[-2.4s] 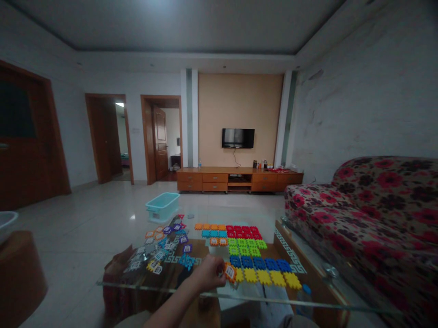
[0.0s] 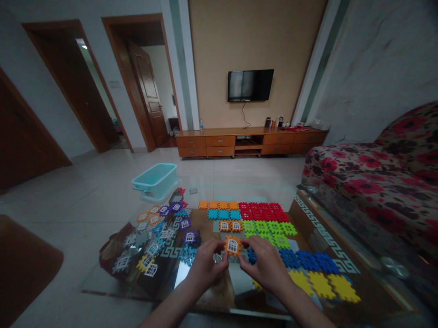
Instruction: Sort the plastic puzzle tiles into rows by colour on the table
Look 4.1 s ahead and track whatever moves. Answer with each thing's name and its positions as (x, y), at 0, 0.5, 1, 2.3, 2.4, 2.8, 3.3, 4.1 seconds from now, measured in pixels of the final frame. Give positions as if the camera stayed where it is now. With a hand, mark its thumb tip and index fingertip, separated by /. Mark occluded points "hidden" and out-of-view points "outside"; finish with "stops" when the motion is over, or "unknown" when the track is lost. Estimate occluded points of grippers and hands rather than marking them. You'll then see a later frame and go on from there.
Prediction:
orange puzzle tile with white window: (233, 245) (232, 245) (231, 245) (209, 223) stops
left hand: (224, 255)/(227, 249) (225, 253)/(224, 256) (225, 253)/(224, 258) (204, 229)/(205, 234) stops
right hand: (244, 256)/(240, 245) (242, 255)/(240, 246) (241, 256)/(239, 246) (242, 256)/(241, 246) (243, 256)/(241, 247) (244, 257)/(242, 250) (244, 258)/(242, 252) (245, 259)/(242, 254)

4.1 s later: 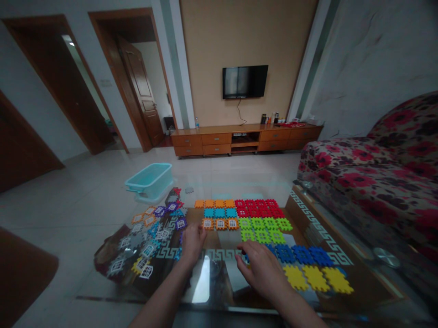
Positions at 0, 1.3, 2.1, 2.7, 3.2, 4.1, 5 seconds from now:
right hand: (241, 256)/(238, 252) (242, 259)/(238, 257) (242, 261)/(239, 258) (241, 261)/(239, 259) stops

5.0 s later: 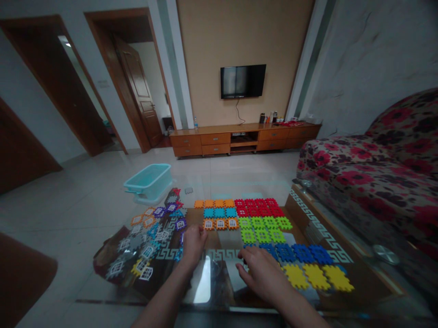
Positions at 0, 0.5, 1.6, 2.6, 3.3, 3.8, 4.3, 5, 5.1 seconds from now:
orange puzzle tile with white window: (148, 220) (148, 220) (148, 220) (148, 220) (150, 219) (151, 218) (170, 206) (234, 230) (236, 233)
left hand: (203, 231)/(203, 233) (203, 232)/(203, 233) (203, 231)/(203, 233) (174, 218)/(172, 216) (155, 220)/(150, 219) (154, 218)/(147, 212) (173, 205)/(171, 202) (235, 226)/(231, 220) (237, 230)/(233, 223)
right hand: (241, 264)/(239, 262) (241, 265)/(239, 263) (242, 266)/(240, 264) (243, 263)/(241, 261) (246, 262)/(244, 259) (245, 262)/(244, 260) (242, 261)/(240, 257) (241, 244)/(242, 218) (240, 247)/(239, 221)

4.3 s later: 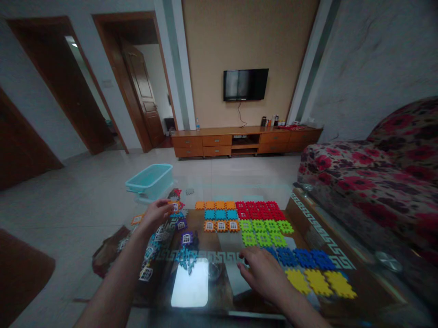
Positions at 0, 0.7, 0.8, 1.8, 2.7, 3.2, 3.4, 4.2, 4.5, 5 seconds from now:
orange puzzle tile with white window: (172, 206) (237, 232) (238, 235) (238, 239) (235, 240) (232, 241) (233, 244) (234, 247) (232, 248) (230, 251)
orange puzzle tile with white window: (137, 220) (137, 220) (137, 220) (137, 220) (137, 220) (139, 220) (143, 223) (170, 221) (169, 221) (179, 215)
left hand: (174, 205)/(172, 202) (238, 228)/(233, 222) (239, 232)/(235, 225) unknown
right hand: (243, 264)/(241, 260) (243, 246)/(244, 220) (242, 249)/(241, 223) (242, 250)/(241, 229) (241, 251)/(239, 230) (238, 252)/(235, 232) (237, 254)/(234, 233) (238, 257)/(234, 235) (238, 259)/(232, 237) (235, 260)/(230, 239)

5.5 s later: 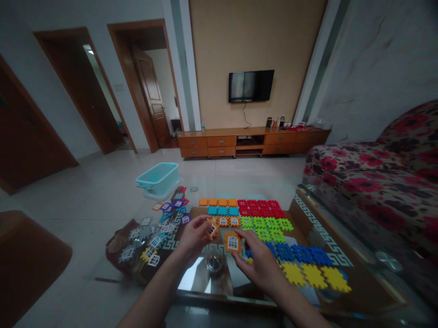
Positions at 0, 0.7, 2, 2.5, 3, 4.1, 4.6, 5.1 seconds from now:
orange puzzle tile with white window: (212, 230) (218, 241) (225, 243) (225, 244) (225, 244) (226, 245) (226, 244) (221, 243)
left hand: (214, 222)/(211, 219) (219, 238)/(221, 233) (229, 254)/(232, 245) (230, 256)/(232, 247) (230, 256)/(232, 248) (232, 261)/(230, 248) (231, 257)/(232, 249) (225, 251)/(232, 249)
right hand: (238, 253)/(234, 232) (236, 258)/(232, 236) (239, 259)/(232, 236) stops

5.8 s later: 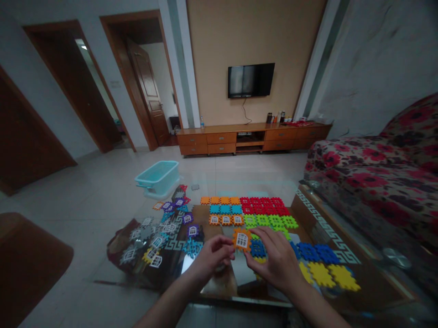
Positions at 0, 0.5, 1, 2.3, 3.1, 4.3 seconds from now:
orange puzzle tile with white window: (242, 240) (239, 240) (236, 241) (210, 217) (202, 219) (199, 218)
left hand: (233, 250)/(232, 245) (231, 250)/(230, 251) (228, 250)/(229, 249) (204, 223)/(205, 226) (197, 224)/(196, 226) (196, 224)/(194, 226)
right hand: (252, 249)/(250, 232) (249, 249)/(248, 233) (245, 251)/(246, 236) (243, 250)/(246, 232) (243, 252)/(245, 236) (243, 252)/(243, 239)

